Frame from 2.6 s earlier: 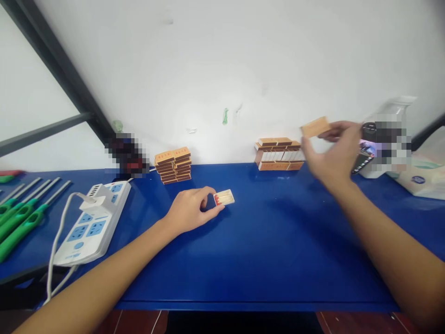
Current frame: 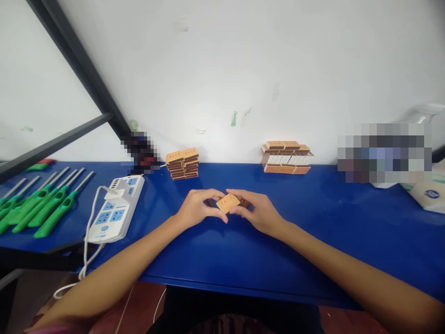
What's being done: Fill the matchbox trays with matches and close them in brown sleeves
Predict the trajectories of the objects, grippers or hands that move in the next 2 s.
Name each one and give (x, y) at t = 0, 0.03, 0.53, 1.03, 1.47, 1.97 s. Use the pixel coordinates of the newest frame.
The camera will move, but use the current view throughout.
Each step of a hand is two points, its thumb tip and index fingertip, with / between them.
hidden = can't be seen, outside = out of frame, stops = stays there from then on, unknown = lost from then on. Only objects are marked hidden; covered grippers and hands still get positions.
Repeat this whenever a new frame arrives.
brown matchbox sleeve: (227, 203) (228, 204) (230, 187) (233, 179) (231, 172) (217, 172)
left hand: (230, 222)/(227, 201) (230, 223)/(226, 201) (227, 197)/(225, 181) (229, 185)/(230, 175) (198, 180)/(195, 182) (190, 176)/(177, 165)
right hand: (230, 210)/(225, 193) (229, 211)/(224, 192) (231, 200)/(233, 172) (238, 186)/(236, 173) (233, 176)/(234, 171) (220, 174)/(219, 172)

